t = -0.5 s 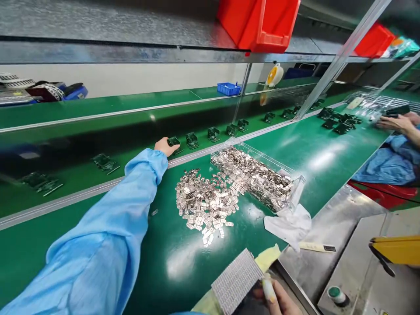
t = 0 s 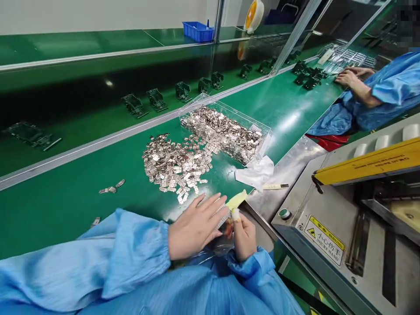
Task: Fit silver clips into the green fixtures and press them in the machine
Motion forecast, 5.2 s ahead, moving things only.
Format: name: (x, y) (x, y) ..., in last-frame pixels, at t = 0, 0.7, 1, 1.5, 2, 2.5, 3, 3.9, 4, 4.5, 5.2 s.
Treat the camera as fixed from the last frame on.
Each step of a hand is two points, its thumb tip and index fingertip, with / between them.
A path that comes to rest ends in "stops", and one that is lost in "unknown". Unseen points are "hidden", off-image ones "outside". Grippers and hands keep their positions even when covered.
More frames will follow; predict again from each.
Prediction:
green plastic fixture: (31, 135) (31, 135) (31, 135) (31, 135) (31, 135) (42, 126) (11, 117) (179, 227) (189, 233) (199, 240) (200, 250)
small silver clip: hidden hidden hidden hidden hidden hidden hidden (205, 231) (210, 235) (205, 237) (199, 248)
left hand: (219, 231)/(227, 212) (216, 236)/(228, 220) (216, 236)/(227, 220) (154, 228)/(165, 215) (48, 174)/(15, 161) (71, 136)/(14, 119) (61, 128)/(8, 112) (193, 242)/(176, 208) (200, 246)/(186, 214) (198, 244)/(197, 221) (204, 251)/(203, 230)
right hand: (232, 213)/(226, 224) (233, 219)/(225, 231) (240, 222)/(235, 236) (237, 221)/(229, 233) (203, 185)/(202, 186) (139, 182)/(132, 180) (135, 190)/(136, 181) (211, 239)/(211, 234) (211, 239)/(210, 236) (206, 237)/(205, 238) (205, 246)/(214, 243)

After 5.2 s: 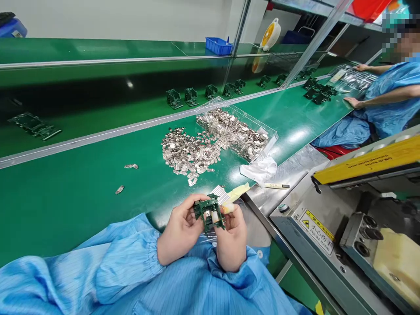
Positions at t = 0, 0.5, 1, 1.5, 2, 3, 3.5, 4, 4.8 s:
green plastic fixture: hidden outside outside outside outside outside outside outside (287, 243)
green plastic fixture: (209, 213) (220, 185) (235, 190) (235, 187) (216, 199) (220, 206) (327, 291) outside outside
small silver clip: (207, 215) (218, 188) (233, 193) (233, 190) (214, 203) hidden hidden hidden hidden
left hand: (211, 219)/(212, 202) (223, 191)/(216, 177) (237, 196)/(229, 182) (239, 195)/(230, 180) (219, 203)/(213, 188) (215, 211)/(219, 196) (300, 273)/(320, 247) outside (303, 278)/(305, 237)
right hand: (212, 214)/(220, 214) (230, 220)/(229, 225) (219, 214)/(220, 226) (217, 224)/(217, 226) (236, 226)/(233, 226) (219, 205)/(228, 193) outside/(332, 262) unknown

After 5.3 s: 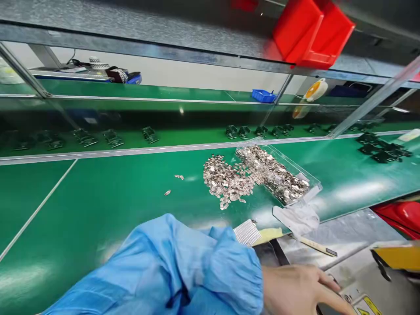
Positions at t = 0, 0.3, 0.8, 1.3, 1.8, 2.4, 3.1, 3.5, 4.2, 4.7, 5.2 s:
green plastic fixture: (234, 179) (207, 137) (205, 132) stops
green plastic fixture: (150, 135) (150, 135) (150, 135) (152, 132) (167, 136) (235, 217) (239, 225) (237, 226) (252, 223) (264, 224) (264, 221)
small silver clip: hidden hidden hidden hidden (224, 181) (249, 236) (239, 234) (232, 232) (242, 227) (254, 225) (253, 222)
left hand: outside (212, 142)/(209, 131) (186, 135)/(180, 126) (163, 141)/(145, 127) (179, 152)/(167, 138) (236, 236)/(228, 207) (237, 236)/(235, 217) (237, 235)/(236, 220) (249, 233)/(244, 217) (257, 226)/(252, 210) (258, 222)/(251, 207)

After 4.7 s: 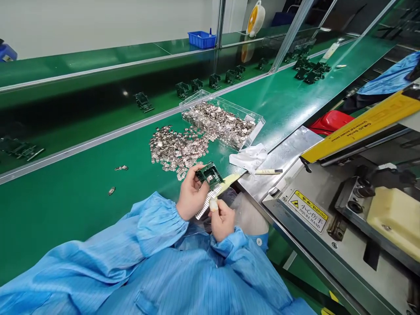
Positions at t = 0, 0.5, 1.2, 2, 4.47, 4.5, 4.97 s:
green plastic fixture: hidden hidden outside outside (123, 108) (125, 108) (131, 108)
green plastic fixture: (209, 176) (205, 173) (202, 189) (224, 211) hidden hidden hidden
left hand: (211, 180)/(205, 167) (209, 176)/(201, 166) (204, 193)/(203, 180) (221, 215)/(229, 199) (124, 109)/(110, 101) (125, 110)/(110, 101) (54, 152)/(3, 142)
right hand: (213, 203)/(211, 214) (219, 216)/(213, 212) (217, 199)/(213, 197) (235, 231)/(247, 193) (166, 172)/(160, 170) (153, 168)/(148, 168) (132, 164)/(127, 166)

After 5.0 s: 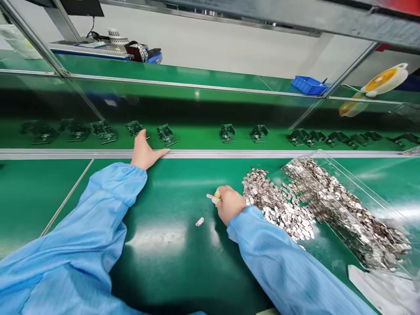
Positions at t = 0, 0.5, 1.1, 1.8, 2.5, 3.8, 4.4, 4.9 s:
green plastic fixture: (167, 135) (183, 140) outside outside outside outside outside outside
small silver clip: (211, 197) (249, 242) outside outside hidden outside outside hidden
left hand: (168, 152)/(148, 132) (194, 155)/(185, 141) outside outside outside outside/(343, 302) outside outside

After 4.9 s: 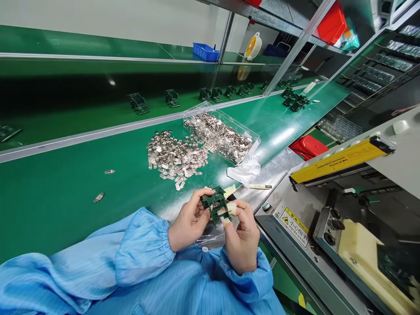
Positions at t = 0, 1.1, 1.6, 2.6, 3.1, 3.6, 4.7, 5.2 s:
green plastic fixture: (402, 273) (402, 273) outside (272, 244) (184, 166) (110, 101) (128, 104) (128, 104)
green plastic fixture: (216, 205) (233, 218) outside outside hidden hidden hidden hidden
green plastic fixture: (7, 134) (7, 134) (7, 134) (7, 134) (7, 134) (7, 134) (7, 134) (48, 133)
left hand: (214, 208)/(214, 195) (232, 226)/(231, 208) outside (282, 280)/(282, 237) unknown
right hand: (228, 215)/(223, 212) (241, 236)/(252, 203) outside unknown

